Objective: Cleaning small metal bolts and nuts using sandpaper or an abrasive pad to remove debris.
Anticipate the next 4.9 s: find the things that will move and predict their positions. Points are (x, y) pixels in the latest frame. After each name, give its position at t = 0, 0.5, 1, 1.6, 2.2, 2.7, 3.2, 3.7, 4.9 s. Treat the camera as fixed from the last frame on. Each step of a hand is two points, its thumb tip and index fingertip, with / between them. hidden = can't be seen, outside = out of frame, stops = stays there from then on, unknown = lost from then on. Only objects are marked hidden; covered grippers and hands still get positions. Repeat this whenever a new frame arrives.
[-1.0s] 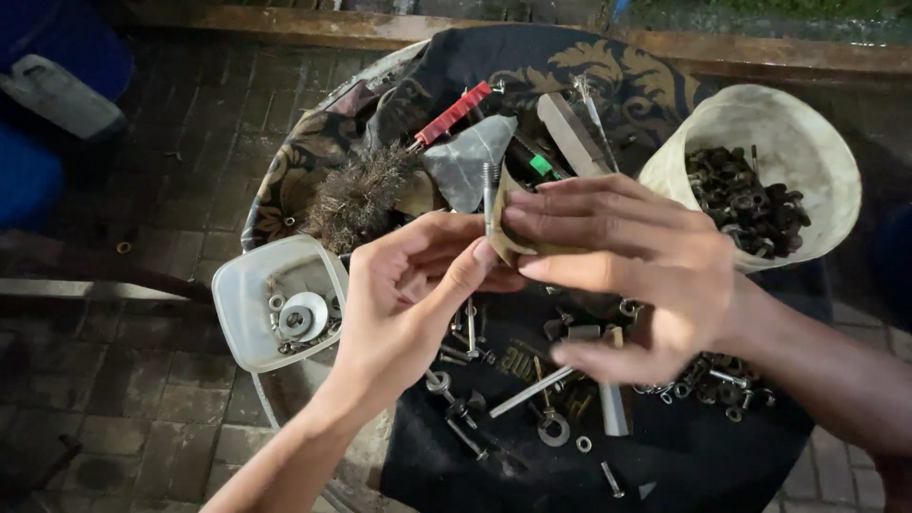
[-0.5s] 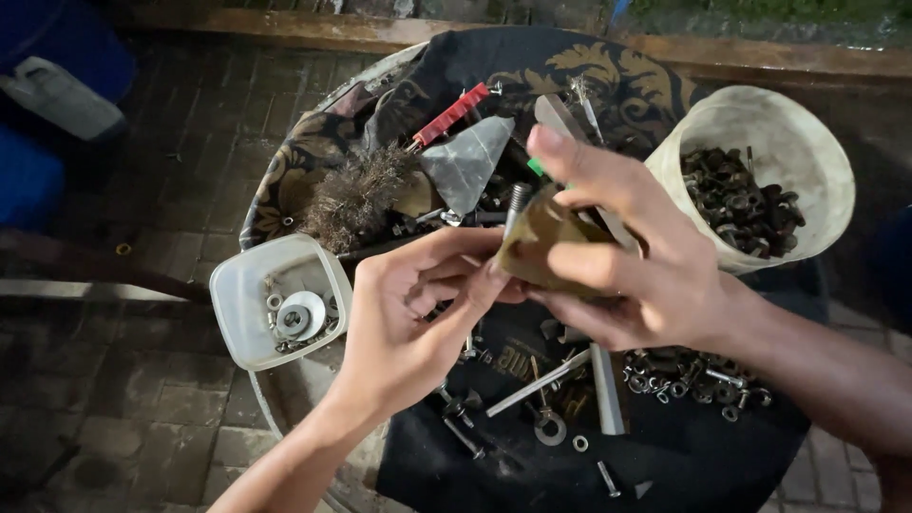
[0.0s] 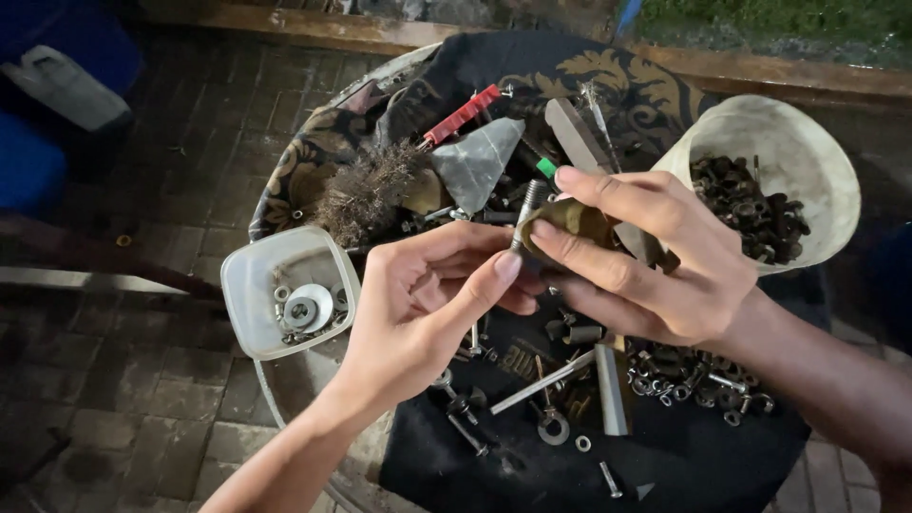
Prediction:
threaded metal stud bolt: (526, 218) (521, 214) (532, 214) (523, 225) (528, 214) (523, 224) (524, 225) (526, 234) (553, 220)
folded piece of sandpaper: (567, 228) (563, 232) (562, 243) (579, 231) (562, 245) (559, 255) (552, 256) (577, 230) (599, 198)
left hand: (515, 262)/(539, 242) (509, 254)/(533, 249) (521, 262)/(532, 240) (524, 287)/(515, 247) (517, 262)/(514, 234) (508, 256)/(499, 264) (508, 252)/(492, 277) (509, 254)/(505, 268) (534, 246)/(546, 258)
right hand: (555, 271)/(546, 230) (545, 243)/(543, 225) (552, 235)/(545, 219) (546, 242)/(547, 230) (539, 248)/(542, 230) (547, 270)/(537, 247) (552, 286)/(553, 257) (587, 246)/(552, 239) (576, 222)/(585, 234)

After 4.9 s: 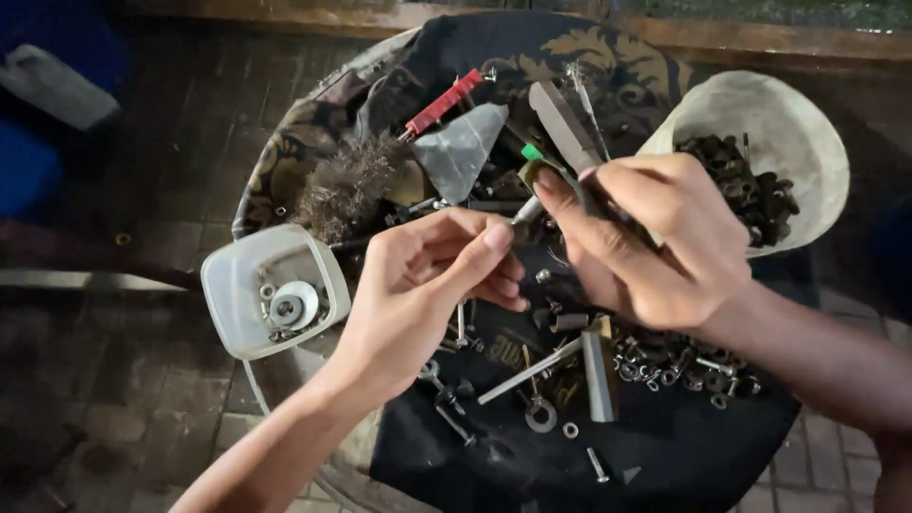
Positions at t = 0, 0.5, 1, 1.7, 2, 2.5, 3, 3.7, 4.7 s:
threaded metal stud bolt: (522, 217) (528, 219) (506, 227) (507, 217) (497, 232) (465, 237) (492, 232) (482, 230) (505, 251)
folded piece of sandpaper: (567, 192) (543, 244) (524, 259) (530, 238) (515, 266) (529, 238) (503, 264) (505, 263) (510, 285)
left hand: (503, 244)/(517, 255) (493, 262)/(500, 288) (487, 268)/(490, 285) (491, 271)/(505, 223) (499, 283)/(494, 235) (483, 268)/(503, 206) (489, 292)/(488, 189) (488, 295)/(489, 186) (514, 322)/(513, 207)
right hand: (545, 217)/(554, 229) (537, 262)/(558, 249) (527, 268)/(558, 266) (515, 243)/(515, 232) (501, 265)/(510, 253) (523, 257)/(519, 237) (518, 267)/(523, 291) (514, 268)/(568, 281) (549, 306)/(510, 282)

